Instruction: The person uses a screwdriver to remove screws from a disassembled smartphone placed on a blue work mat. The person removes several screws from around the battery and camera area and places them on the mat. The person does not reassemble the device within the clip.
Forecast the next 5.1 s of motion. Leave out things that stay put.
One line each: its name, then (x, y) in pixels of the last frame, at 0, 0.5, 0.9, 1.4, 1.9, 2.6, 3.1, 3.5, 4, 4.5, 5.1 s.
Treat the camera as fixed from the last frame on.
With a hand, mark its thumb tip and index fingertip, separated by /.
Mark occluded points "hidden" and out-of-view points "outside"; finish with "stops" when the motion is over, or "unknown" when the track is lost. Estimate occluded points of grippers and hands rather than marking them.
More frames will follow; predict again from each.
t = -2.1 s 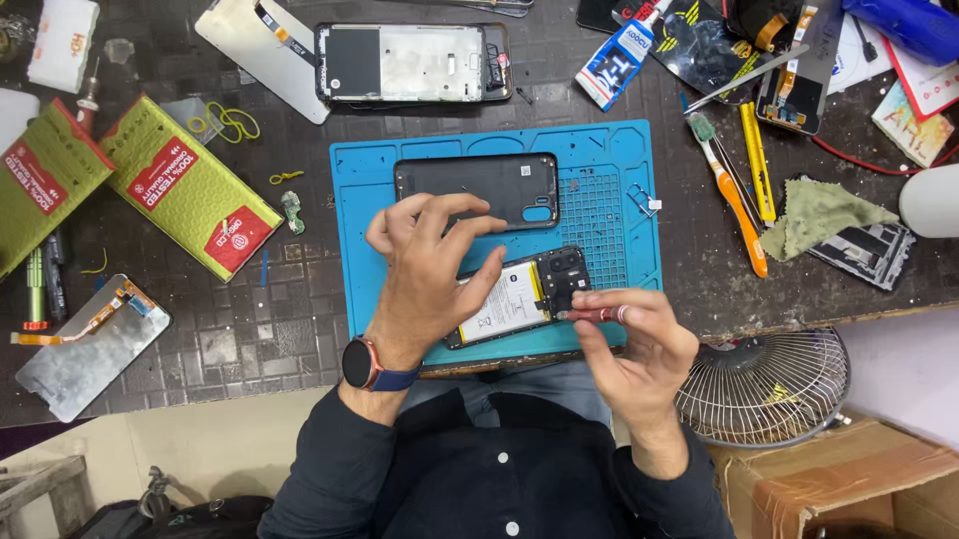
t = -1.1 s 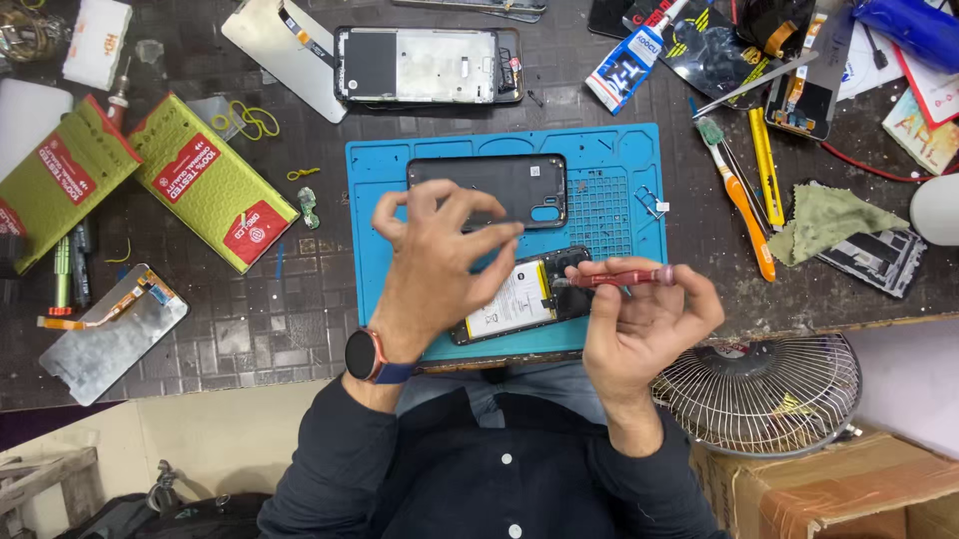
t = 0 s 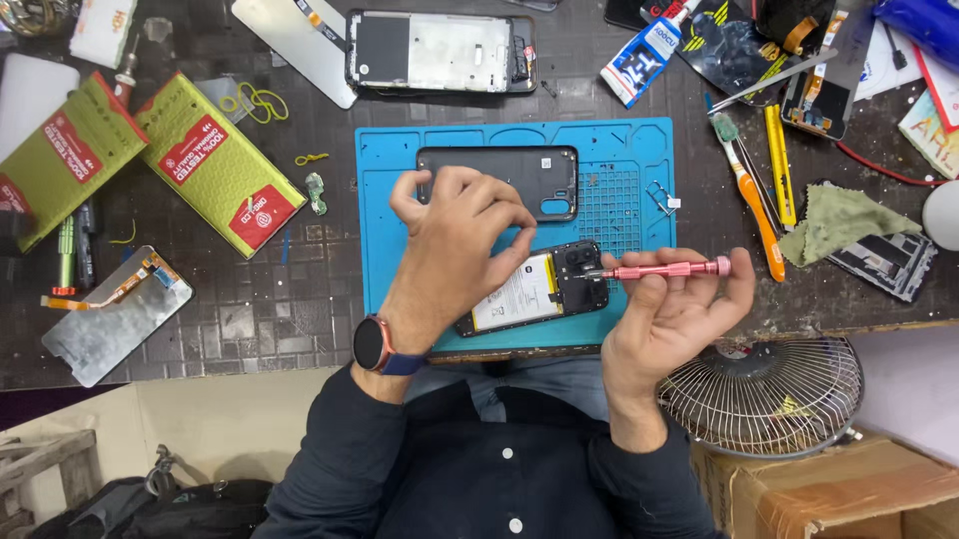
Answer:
red precision screwdriver: (659, 271) (644, 262) (595, 285) (666, 277) (664, 273) (632, 282) (532, 290) (525, 293) (482, 313) (493, 303) (479, 299)
opened smartphone with white battery: (529, 289) (529, 289) (523, 292) (538, 286) (539, 284) (534, 292) (547, 298) stops
left hand: (531, 235)/(526, 231) (555, 276)/(557, 268) (497, 299)/(491, 267) (566, 287)/(567, 273) (563, 276)/(550, 272) (508, 358)/(469, 272) (500, 344)/(476, 265) (502, 339)/(476, 261) stops
right hand: (652, 260)/(746, 245) (627, 256)/(729, 235) (570, 282)/(651, 243) (659, 274)/(741, 257) (654, 272)/(734, 250) (607, 281)/(708, 251) (508, 302)/(560, 259) (506, 301)/(553, 266) (495, 317)/(488, 303) (490, 307)/(492, 296) (484, 321)/(481, 309)

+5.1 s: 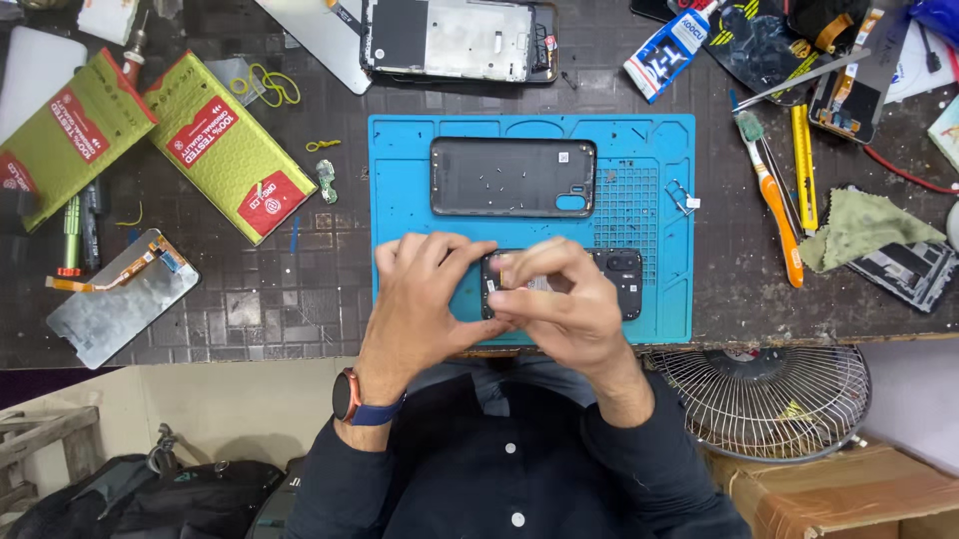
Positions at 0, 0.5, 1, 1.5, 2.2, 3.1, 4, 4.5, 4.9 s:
red precision screwdriver: (494, 286) (499, 279) (509, 282) (508, 280) (516, 271) (551, 234) (507, 246) (514, 241) (519, 244)
left hand: (512, 322)/(491, 246) (508, 336)/(494, 247) (504, 327)/(493, 244) (507, 331)/(494, 248) (508, 330)/(493, 247) (477, 228)/(478, 207) (480, 272)/(477, 254) stops
right hand: (497, 308)/(496, 297) (496, 308)/(501, 282) (494, 307)/(517, 282) (489, 295)/(513, 272) (508, 278)/(525, 257) (537, 246)/(585, 214) (501, 252)/(517, 234) (515, 256)/(531, 235) (519, 252)/(535, 231)

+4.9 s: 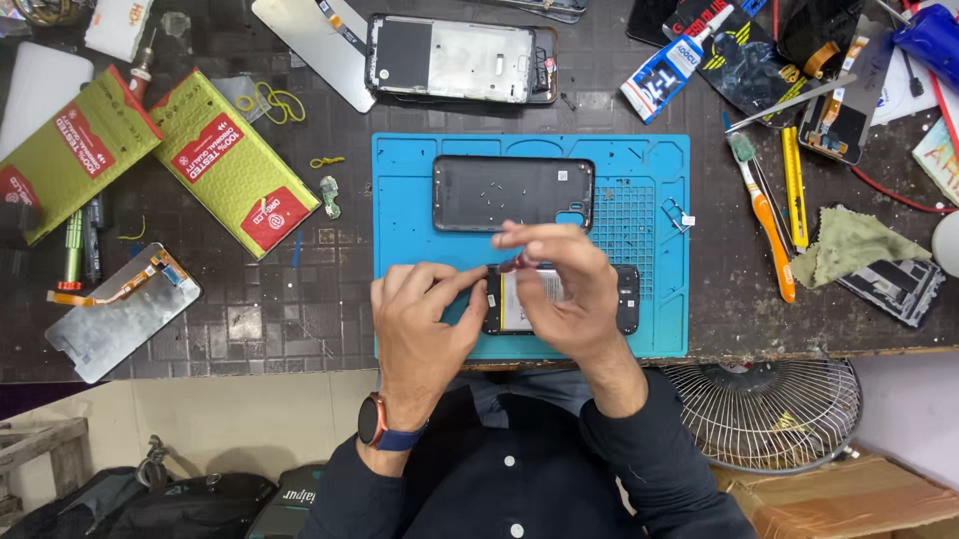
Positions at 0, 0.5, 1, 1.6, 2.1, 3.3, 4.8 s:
red precision screwdriver: (520, 260) (519, 256) (519, 257) (527, 254) (549, 251) (510, 269) (490, 277)
right hand: (520, 268)/(537, 249) (511, 263)/(534, 240) (507, 271)/(535, 242) (508, 269)/(546, 244) (554, 254)/(603, 232) (498, 277)/(533, 261) (479, 284)/(496, 264)

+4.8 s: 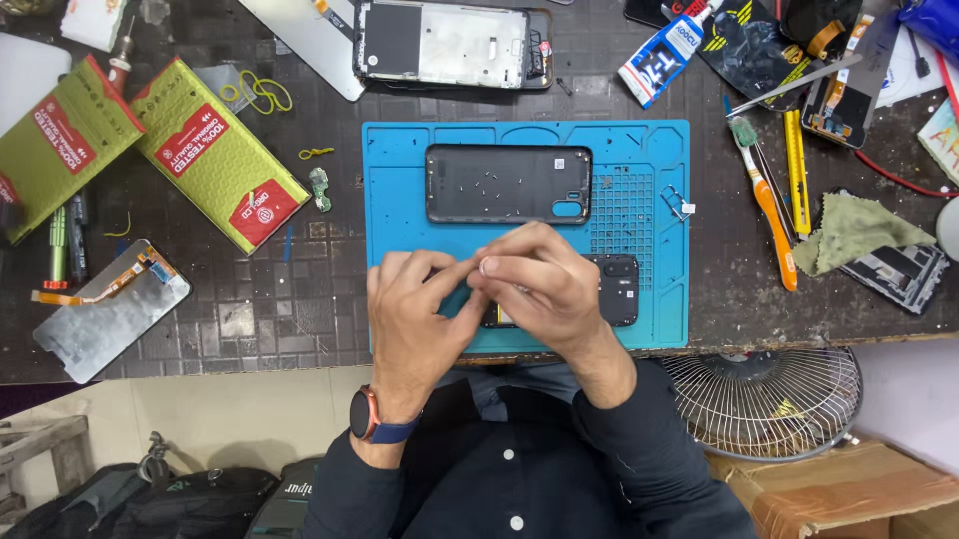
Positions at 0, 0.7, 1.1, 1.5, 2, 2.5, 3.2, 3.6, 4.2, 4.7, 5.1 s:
red precision screwdriver: (484, 269) (492, 251) (496, 248) (495, 246) (503, 246) (498, 252) (509, 245) (485, 260) (487, 262) (492, 262) (480, 287)
left hand: (485, 286)/(477, 262) (486, 279)/(479, 259) (487, 283)/(479, 257) (485, 280)/(478, 258) (486, 282)/(477, 261) (484, 282)/(477, 261) (457, 239)/(451, 222) (471, 200)/(464, 180) (471, 241)/(467, 222) (480, 295)/(488, 260) (479, 289)/(483, 271)
right hand: (473, 277)/(489, 256) (490, 264)/(500, 245) (480, 272)/(503, 240) (484, 261)/(507, 236) (502, 256)/(514, 228) (488, 264)/(508, 236) (493, 259)/(518, 221) (485, 271)/(497, 246) (487, 276)/(495, 251) (482, 280)/(486, 252) (483, 292)/(474, 273)

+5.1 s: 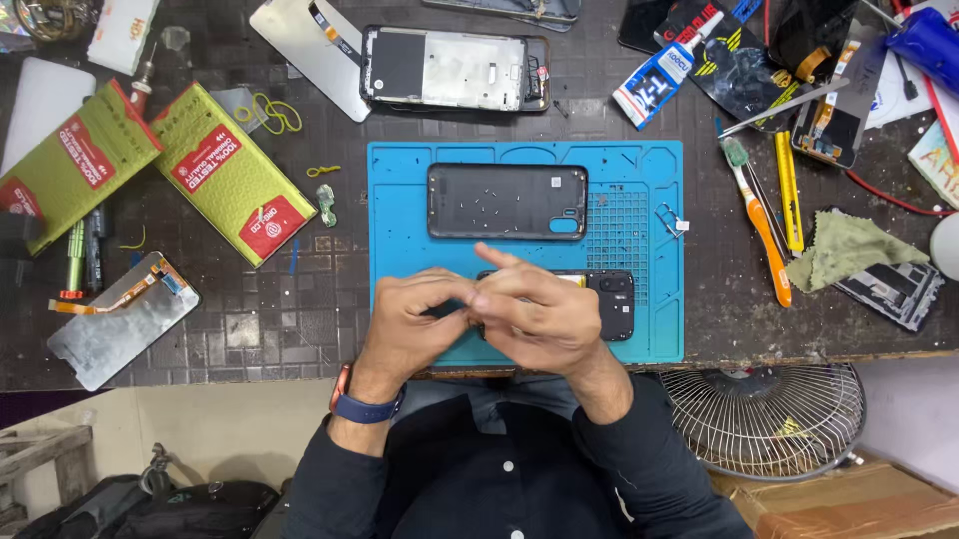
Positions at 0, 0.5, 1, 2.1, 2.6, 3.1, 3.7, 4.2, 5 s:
red precision screwdriver: (478, 307) (489, 301) (488, 298) (492, 292) (495, 297) (499, 280) (499, 287) (542, 257) (540, 315)
left hand: (478, 309)/(481, 292) (491, 315)/(483, 276) (488, 306)/(468, 283) (484, 303)/(476, 251) (456, 297)/(458, 253) (431, 280)/(438, 250) (438, 283)/(452, 251) (492, 296)/(490, 273) (490, 216)/(488, 176)
right hand: (481, 312)/(472, 294) (486, 298)/(491, 289) (478, 303)/(490, 288) (491, 297)/(497, 289) (471, 313)/(498, 295) (492, 288)/(504, 267) (481, 299)/(504, 270) (545, 258)/(588, 226) (515, 327)/(578, 289)

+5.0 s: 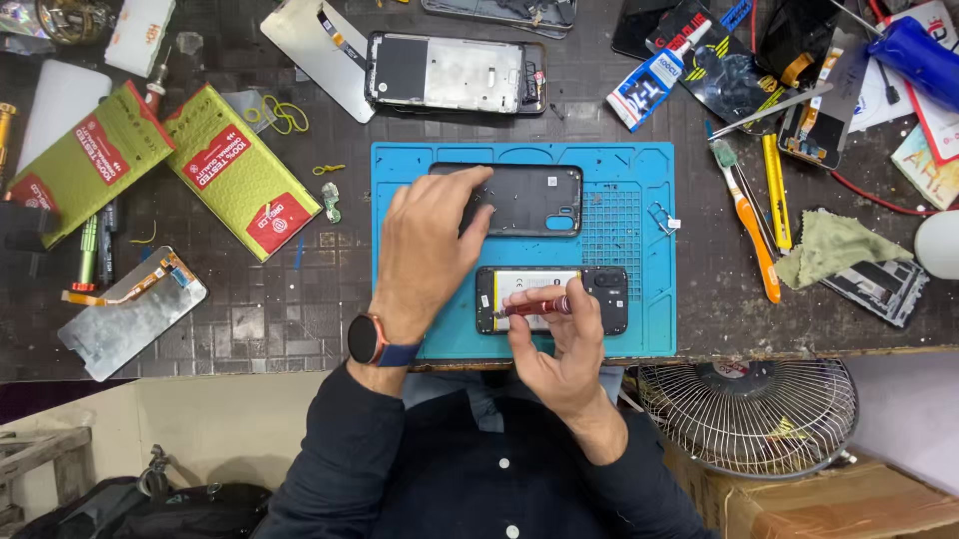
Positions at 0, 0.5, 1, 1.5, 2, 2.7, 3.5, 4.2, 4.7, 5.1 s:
red precision screwdriver: (538, 307) (506, 320) (490, 316) (501, 327) (491, 325) (498, 321) (502, 325) (509, 316) stops
left hand: (489, 211)/(488, 172) (480, 274)/(474, 256) (486, 280)/(475, 267) (487, 279)/(476, 267) stops
right hand: (513, 320)/(574, 280) (502, 321)/(524, 306) (500, 316)/(492, 303) (497, 328)/(497, 301) (487, 333)/(498, 318) (497, 325)/(504, 313) (496, 334)/(509, 323) (500, 321)/(521, 297) (491, 329)/(514, 312) (488, 328)/(511, 312)

